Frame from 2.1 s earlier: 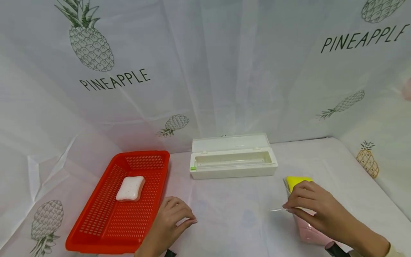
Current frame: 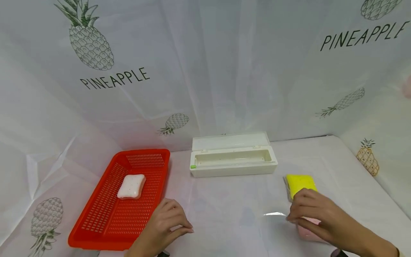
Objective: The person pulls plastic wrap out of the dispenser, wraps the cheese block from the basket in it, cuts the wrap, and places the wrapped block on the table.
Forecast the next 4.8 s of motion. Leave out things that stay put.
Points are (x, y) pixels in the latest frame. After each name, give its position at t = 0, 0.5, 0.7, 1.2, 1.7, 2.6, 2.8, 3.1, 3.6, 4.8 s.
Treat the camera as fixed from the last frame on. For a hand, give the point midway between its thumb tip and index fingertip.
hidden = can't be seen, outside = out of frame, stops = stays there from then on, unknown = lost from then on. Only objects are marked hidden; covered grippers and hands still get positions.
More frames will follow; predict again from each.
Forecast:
white cheese block: (131, 186) (131, 186) (131, 186) (131, 186) (133, 185) (134, 186) (134, 185) (134, 184) (136, 179) (174, 177)
clear plastic wrap sheet: (235, 198) (235, 208) stops
left hand: (194, 234) (202, 256) outside (162, 209) (137, 187) (136, 186) (136, 186) (133, 186) (134, 182) (171, 179)
right hand: (294, 228) (278, 254) (278, 253) outside unknown

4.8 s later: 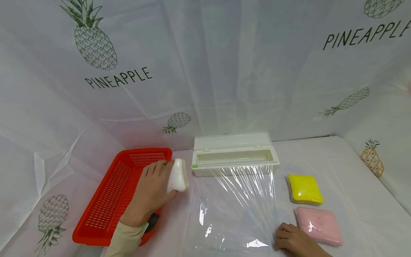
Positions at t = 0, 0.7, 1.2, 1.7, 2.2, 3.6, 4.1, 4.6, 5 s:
white cheese block: (176, 176) (224, 204) (241, 217) (244, 218) (240, 217) (240, 212) (239, 211) (238, 207) (237, 205)
clear plastic wrap sheet: (236, 209) (240, 207) (239, 197) (239, 197) (238, 201) (238, 201) (237, 201) stops
left hand: (172, 177) (225, 205) (243, 218) (248, 220) (229, 232) (210, 224) (212, 221) (238, 229) (239, 226)
right hand: (279, 256) (279, 256) (280, 255) (280, 255) (280, 255) (276, 222) (269, 218) (246, 224) (246, 216)

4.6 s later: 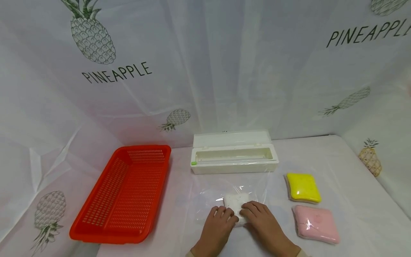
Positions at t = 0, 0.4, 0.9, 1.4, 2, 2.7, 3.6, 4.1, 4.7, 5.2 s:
white cheese block: (237, 206) (236, 203) (238, 203) (234, 187) (234, 183) (232, 180) stops
clear plastic wrap sheet: (236, 197) (235, 196) (236, 193) (234, 183) (234, 180) (231, 179) (227, 179) stops
left hand: (237, 227) (238, 224) (236, 208) (234, 189) (233, 182) (228, 176) (198, 165) stops
right hand: (245, 222) (245, 215) (245, 201) (242, 192) (239, 182) (238, 179) (238, 180) (238, 179) (201, 170) (194, 163)

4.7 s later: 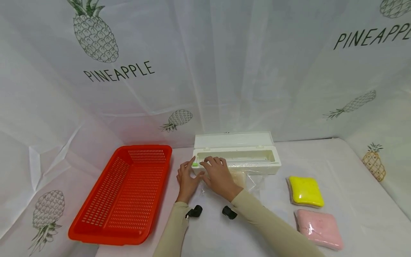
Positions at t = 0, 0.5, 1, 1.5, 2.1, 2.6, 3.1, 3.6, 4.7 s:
green cutter slider: (195, 164) (195, 163) (201, 163) (203, 164) (217, 164) (234, 163) (239, 163) (260, 163) hidden
right hand: (202, 171) (195, 164) (202, 166) (204, 165) (217, 164) (235, 166) (242, 166) (263, 167) (260, 170)

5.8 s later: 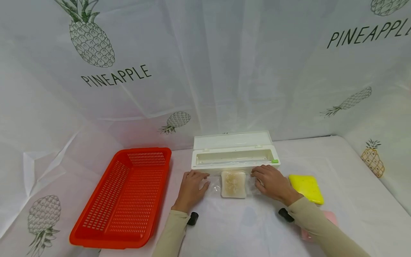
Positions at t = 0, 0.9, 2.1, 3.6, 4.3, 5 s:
white cheese block: (233, 184) (233, 198) (231, 201) (230, 199) (233, 204) (233, 205)
clear plastic wrap sheet: (232, 183) (234, 198) (228, 196) (228, 194) (232, 200) (232, 201)
left hand: (211, 181) (226, 189) (236, 221) (232, 217) (221, 197) (223, 192)
right hand: (255, 180) (246, 195) (243, 217) (236, 212) (233, 187) (234, 189)

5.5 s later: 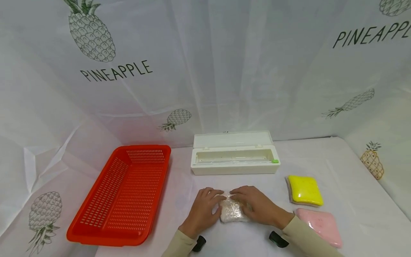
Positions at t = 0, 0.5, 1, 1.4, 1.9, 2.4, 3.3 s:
white cheese block: (234, 208) (234, 208) (236, 206) (244, 210) (244, 208) (252, 203) (261, 189)
clear plastic wrap sheet: (234, 208) (234, 208) (236, 206) (244, 210) (244, 208) (252, 203) (261, 189)
left hand: (226, 205) (229, 215) (231, 209) (234, 210) (234, 212) (244, 209) (253, 194)
right hand: (237, 206) (241, 213) (242, 202) (240, 196) (248, 206) (264, 209) (273, 196)

